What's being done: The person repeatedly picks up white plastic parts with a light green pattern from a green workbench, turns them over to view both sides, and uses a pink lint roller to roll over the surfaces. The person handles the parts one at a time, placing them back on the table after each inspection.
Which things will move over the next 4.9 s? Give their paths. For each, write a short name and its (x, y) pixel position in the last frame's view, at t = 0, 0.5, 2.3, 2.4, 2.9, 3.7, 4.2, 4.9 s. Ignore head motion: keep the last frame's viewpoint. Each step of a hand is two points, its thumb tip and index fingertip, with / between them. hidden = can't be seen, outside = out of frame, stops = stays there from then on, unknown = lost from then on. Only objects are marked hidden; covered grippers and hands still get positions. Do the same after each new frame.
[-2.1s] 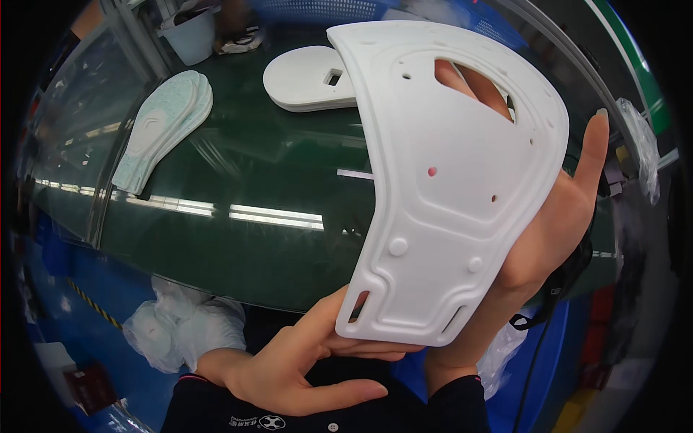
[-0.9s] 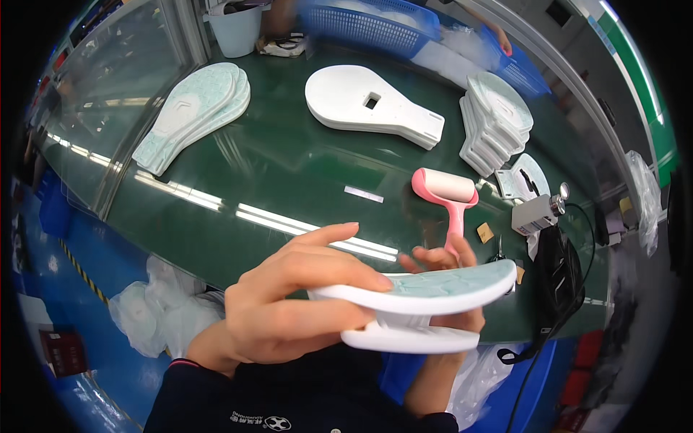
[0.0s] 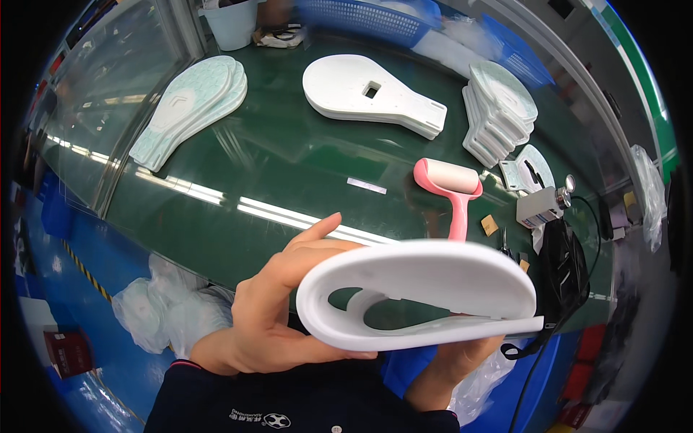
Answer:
white paddle-shaped part with green pattern: (417, 287) (406, 299) (402, 299) (402, 298) (398, 288) (431, 323) (455, 318) (449, 306)
left hand: (368, 352)/(350, 258) (368, 342)/(378, 323) (345, 282)/(354, 266) (345, 282)/(353, 266) (367, 313)/(360, 301) (375, 367)/(385, 269) (388, 368)/(406, 274) (312, 302)/(390, 282)
right hand: (481, 308)/(477, 307) (432, 291)/(434, 279) (408, 351)/(476, 285) (409, 351)/(476, 285) (427, 301)/(473, 238) (470, 327)/(491, 301) (470, 322)/(485, 305) (444, 299)/(459, 266)

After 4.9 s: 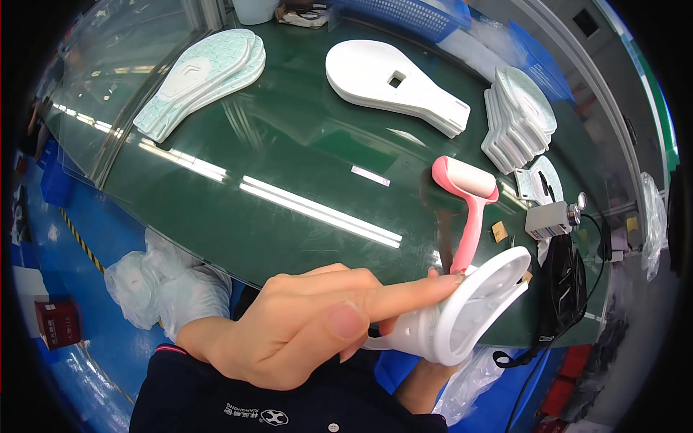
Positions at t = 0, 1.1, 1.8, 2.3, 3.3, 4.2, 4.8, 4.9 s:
white paddle-shaped part with green pattern: (466, 314) (459, 190) (398, 46) (402, 73) (395, 77) stops
white paddle-shaped part with green pattern: (193, 76) (193, 76) (193, 76) (193, 76) (193, 76) (245, 36) (422, 213) (434, 214)
left hand: (347, 313)/(413, 286) (400, 152)/(360, 46) outside (355, 30)/(367, 37) (333, 61)/(307, 28) (194, 35)/(203, 17) (334, 212)/(321, 108) (337, 239)/(334, 142)
right hand: (453, 304)/(470, 271) (490, 230)/(491, 198) (481, 137)/(458, 121) (472, 107)/(482, 91) (454, 126)/(477, 104) (376, 284)/(391, 210) (508, 282)/(477, 226) (539, 280)/(504, 220)

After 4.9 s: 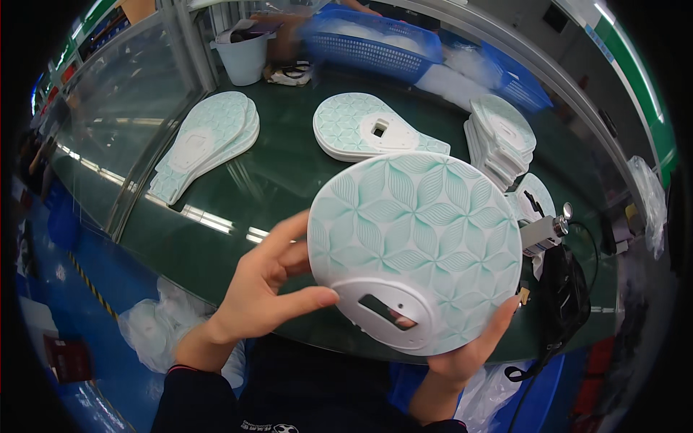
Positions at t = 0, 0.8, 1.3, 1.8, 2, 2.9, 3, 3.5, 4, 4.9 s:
white paddle-shaped part with green pattern: (409, 260) (439, 278) (461, 288) (448, 286) (439, 286) (407, 285) (407, 276) (411, 274) (409, 281) (371, 347)
left hand: (331, 288)/(323, 212) (351, 316)/(349, 270) (290, 308)/(282, 330) (273, 368)/(303, 314) (326, 353)/(341, 267) (291, 315)/(290, 283) (284, 306)/(282, 275) (267, 299)/(270, 253) (295, 322)/(285, 280) (358, 336)/(361, 310)
right hand: (516, 299)/(481, 251) (525, 316)/(520, 281) (516, 326)/(494, 293) (507, 336)/(481, 299) (505, 340)/(485, 298) (523, 329)/(492, 278) (523, 324)/(484, 271) (507, 357)/(459, 286) (538, 300)/(489, 252) (439, 294)/(417, 299)

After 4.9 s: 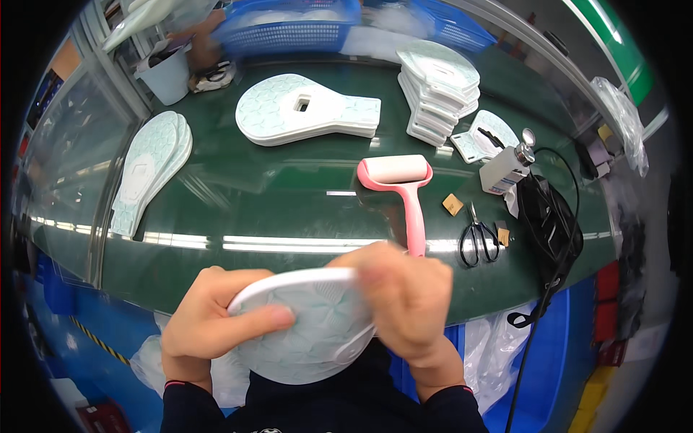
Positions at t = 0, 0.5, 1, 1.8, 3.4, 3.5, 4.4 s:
white paddle-shaped part with green pattern: (309, 330) (261, 328) (252, 333) (271, 320) (298, 309) (298, 308) (277, 323)
small tan square pad: (453, 204) (453, 204) (453, 204) (443, 202) (344, 356) (344, 355) hidden
left hand: (286, 321)/(291, 292) (233, 304)/(268, 288) (231, 318)/(262, 300) (247, 316)/(269, 277) (261, 328)/(273, 309) (262, 329)/(274, 309) (230, 305)/(268, 301)
right hand: (355, 260)/(343, 270) (453, 212)/(461, 195) (462, 208)/(466, 198) (455, 208)/(460, 195) (327, 343)/(357, 330) (327, 343)/(357, 331) (364, 372)/(399, 361)

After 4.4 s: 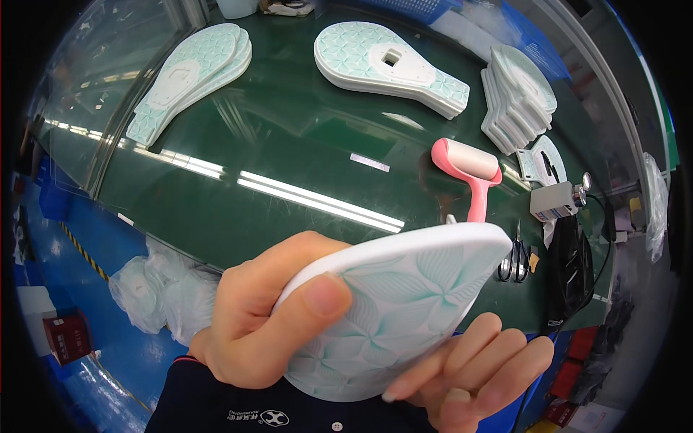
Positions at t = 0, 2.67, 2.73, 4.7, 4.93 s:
white paddle-shaped part with green pattern: (390, 314) (437, 216) (440, 213) (363, 159) (377, 147)
left hand: (332, 279)/(361, 275) (341, 292)/(280, 157) (337, 284)/(271, 151) (411, 345)/(378, 147) (211, 173)/(374, 124)
right hand: (457, 380)/(493, 370) (529, 306)/(517, 248) (526, 311)/(515, 248) (400, 281)/(393, 218) (486, 308)/(516, 239)

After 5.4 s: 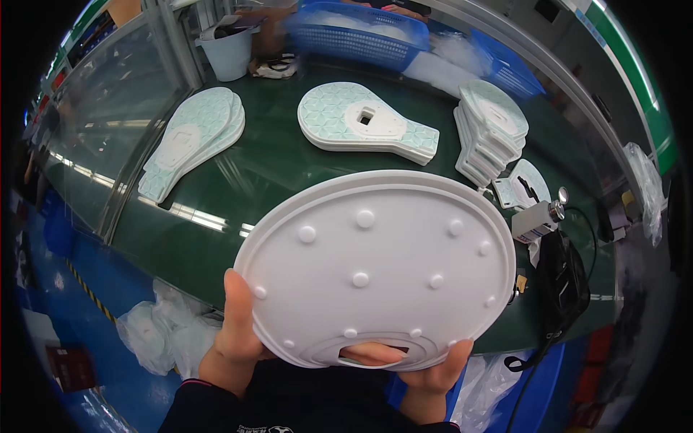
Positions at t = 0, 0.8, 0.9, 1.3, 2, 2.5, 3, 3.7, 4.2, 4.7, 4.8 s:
white paddle-shaped part with green pattern: (374, 276) (379, 314) (376, 301) (469, 243) (461, 234) (357, 287) (344, 275) (335, 248) (338, 249) (349, 271) (340, 272)
pink lint roller: (444, 225) (444, 225) (444, 225) (444, 225) (444, 225) (444, 225) (507, 218) (470, 302) (488, 288) (444, 215) (441, 218)
left hand: (218, 275)/(307, 221) (379, 283)/(372, 234) (317, 176)/(369, 187) (366, 397)/(384, 300) (377, 426)/(384, 312) (358, 351)/(357, 312) (354, 341)/(333, 314) (348, 303)/(329, 286) (344, 312)/(328, 291) (349, 333)/(337, 302) (343, 331)/(332, 302)
right hand: (473, 348)/(417, 286) (428, 348)/(405, 293) (450, 329)/(420, 284) (596, 260)/(527, 177) (598, 186)/(497, 128) (447, 231)/(450, 210) (535, 262)/(521, 245) (510, 358)/(518, 298) (523, 350)/(525, 294) (457, 234)/(447, 231) (475, 233)/(472, 225)

